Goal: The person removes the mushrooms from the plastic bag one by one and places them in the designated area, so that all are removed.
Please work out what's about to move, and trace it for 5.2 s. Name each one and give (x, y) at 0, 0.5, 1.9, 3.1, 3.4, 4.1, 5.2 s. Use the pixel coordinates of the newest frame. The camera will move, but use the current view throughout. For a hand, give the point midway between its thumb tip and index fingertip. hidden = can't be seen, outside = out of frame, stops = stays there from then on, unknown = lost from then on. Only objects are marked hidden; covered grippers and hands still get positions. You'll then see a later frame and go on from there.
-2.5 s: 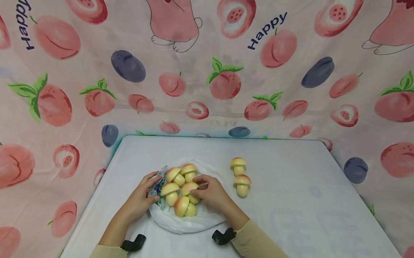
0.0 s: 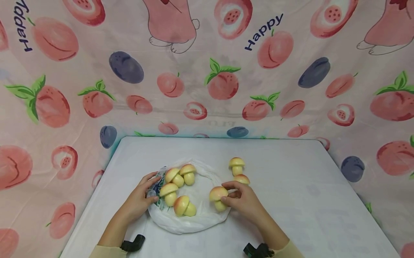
yellow toy mushroom with reddish cap: (219, 197) (231, 202) (244, 207) stops
right hand: (222, 192) (233, 195) (246, 200) (247, 199) (250, 198) (257, 189) (236, 182)

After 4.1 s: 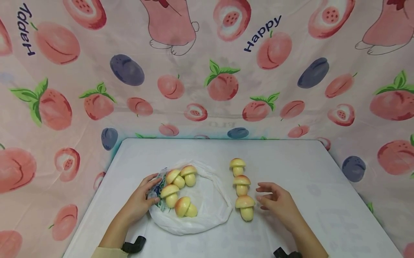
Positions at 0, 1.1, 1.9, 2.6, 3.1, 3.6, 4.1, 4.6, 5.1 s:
right hand: (257, 190) (237, 183) (212, 186) (197, 191) (192, 192) (187, 195) (185, 199) (187, 200) (189, 198)

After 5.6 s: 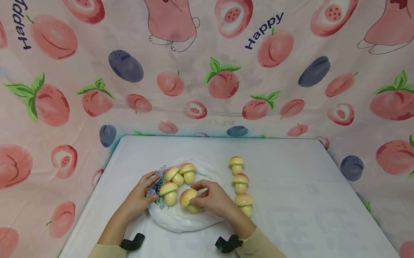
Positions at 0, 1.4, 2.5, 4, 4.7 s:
yellow toy mushroom with reddish cap: (190, 200) (208, 185) (227, 175) (257, 165) (256, 167)
right hand: (192, 194) (211, 180) (230, 170) (260, 160) (260, 161)

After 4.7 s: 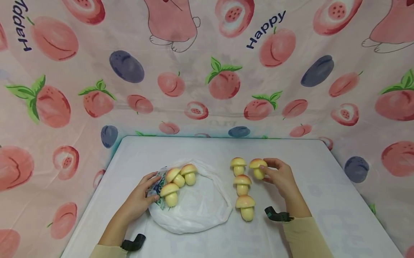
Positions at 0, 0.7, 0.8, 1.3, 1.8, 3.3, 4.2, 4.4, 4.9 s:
right hand: (262, 162) (260, 163) (260, 162) (259, 162) (259, 162) (263, 156) (239, 161) (233, 163) (217, 168)

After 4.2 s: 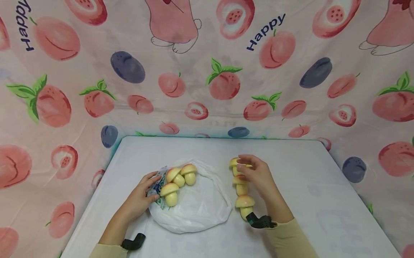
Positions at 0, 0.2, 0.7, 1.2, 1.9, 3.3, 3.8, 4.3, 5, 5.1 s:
right hand: (239, 161) (232, 163) (217, 168) (208, 171) (199, 172) (193, 169) (191, 169) (193, 170) (198, 170) (199, 170)

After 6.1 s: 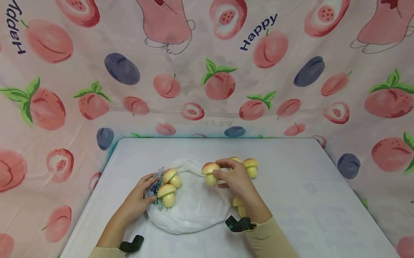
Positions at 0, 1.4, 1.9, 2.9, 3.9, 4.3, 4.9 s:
yellow toy mushroom with reddish cap: (211, 173) (244, 175) (254, 179) (257, 185) stops
right hand: (215, 167) (249, 169) (258, 172) (262, 179) (261, 180) (262, 180) (268, 176)

